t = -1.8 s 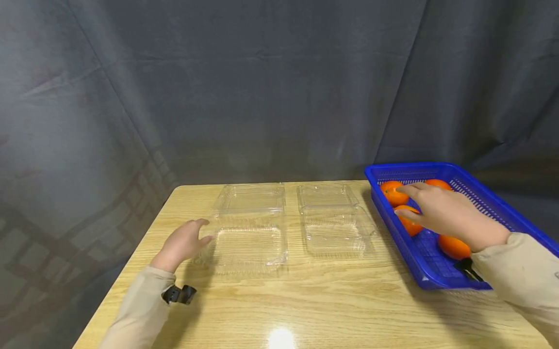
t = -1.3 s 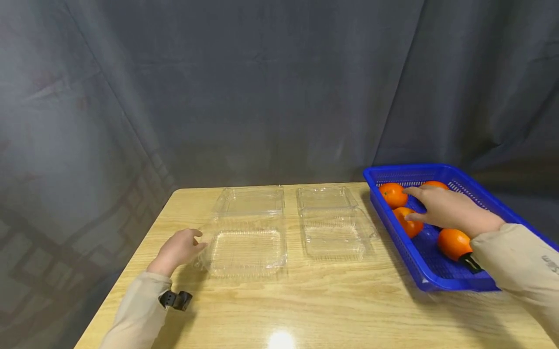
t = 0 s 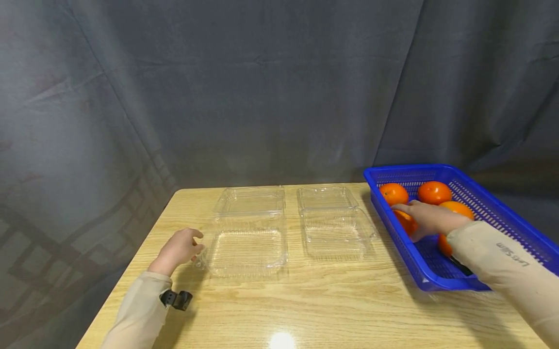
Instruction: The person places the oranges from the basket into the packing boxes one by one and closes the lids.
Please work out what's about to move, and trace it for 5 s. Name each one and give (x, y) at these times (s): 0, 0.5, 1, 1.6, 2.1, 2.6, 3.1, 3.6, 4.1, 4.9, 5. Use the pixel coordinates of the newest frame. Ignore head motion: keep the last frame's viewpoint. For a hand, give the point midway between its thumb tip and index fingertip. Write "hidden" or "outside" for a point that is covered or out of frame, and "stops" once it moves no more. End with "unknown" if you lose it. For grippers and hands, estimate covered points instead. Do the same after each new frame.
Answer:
orange: (404, 223) (404, 224) (404, 223) (405, 222) (407, 219) (412, 216) (414, 210) (417, 204) (416, 200) (409, 196) (407, 196)
right hand: (406, 227) (406, 228) (405, 227) (406, 226) (410, 219) (415, 215) (416, 210) (418, 205) (417, 202) (411, 199) (411, 199)

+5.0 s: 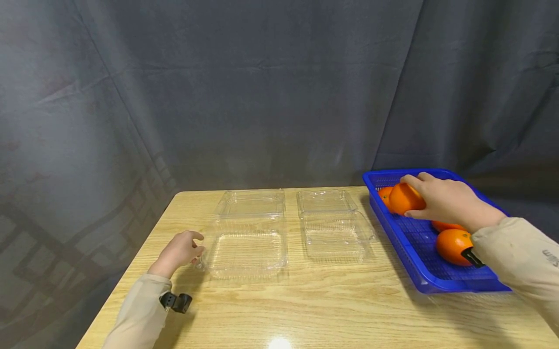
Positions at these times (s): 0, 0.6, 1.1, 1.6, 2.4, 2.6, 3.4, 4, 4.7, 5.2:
orange: (405, 199) (399, 198) (392, 198) (386, 199) (376, 200) (374, 200) (365, 201) (359, 202) (352, 203) (346, 205)
right hand: (409, 202) (403, 201) (397, 201) (391, 201) (380, 203) (378, 203) (369, 204) (363, 205) (356, 207) (350, 207)

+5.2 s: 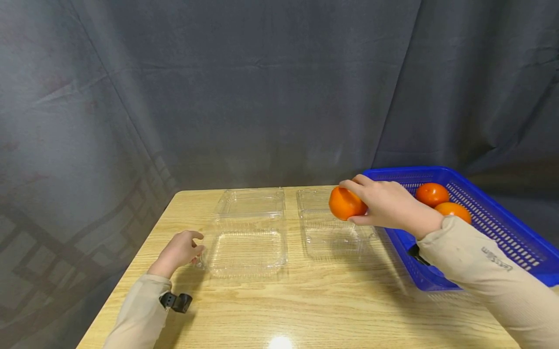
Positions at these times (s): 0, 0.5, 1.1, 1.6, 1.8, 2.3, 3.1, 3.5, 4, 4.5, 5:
orange: (346, 203) (341, 204) (334, 207) (330, 210) (327, 212) (321, 216) (314, 221) (309, 224) (303, 225) (296, 228) (291, 231)
right hand: (350, 205) (344, 207) (337, 209) (332, 213) (330, 214) (324, 219) (315, 225) (311, 228) (305, 230) (298, 232) (292, 234)

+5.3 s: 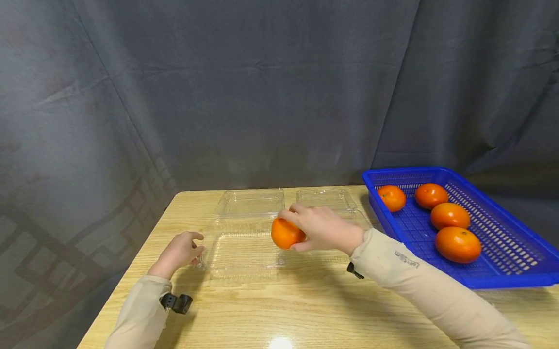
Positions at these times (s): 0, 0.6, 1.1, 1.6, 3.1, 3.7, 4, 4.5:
orange: (286, 233) (280, 236) (273, 241) (272, 242) (265, 247) (266, 249) (265, 249) (260, 247)
right hand: (288, 237) (281, 241) (274, 245) (272, 246) (264, 251) stops

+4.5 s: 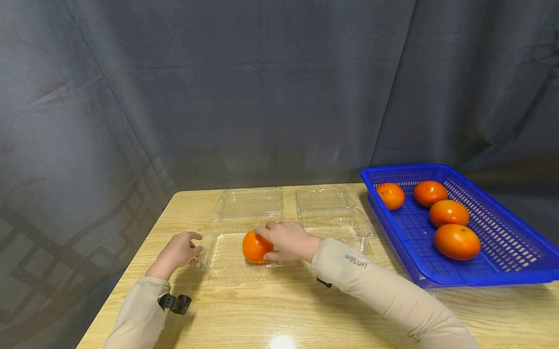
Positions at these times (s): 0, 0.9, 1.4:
right hand: (263, 250) (273, 246) (294, 233)

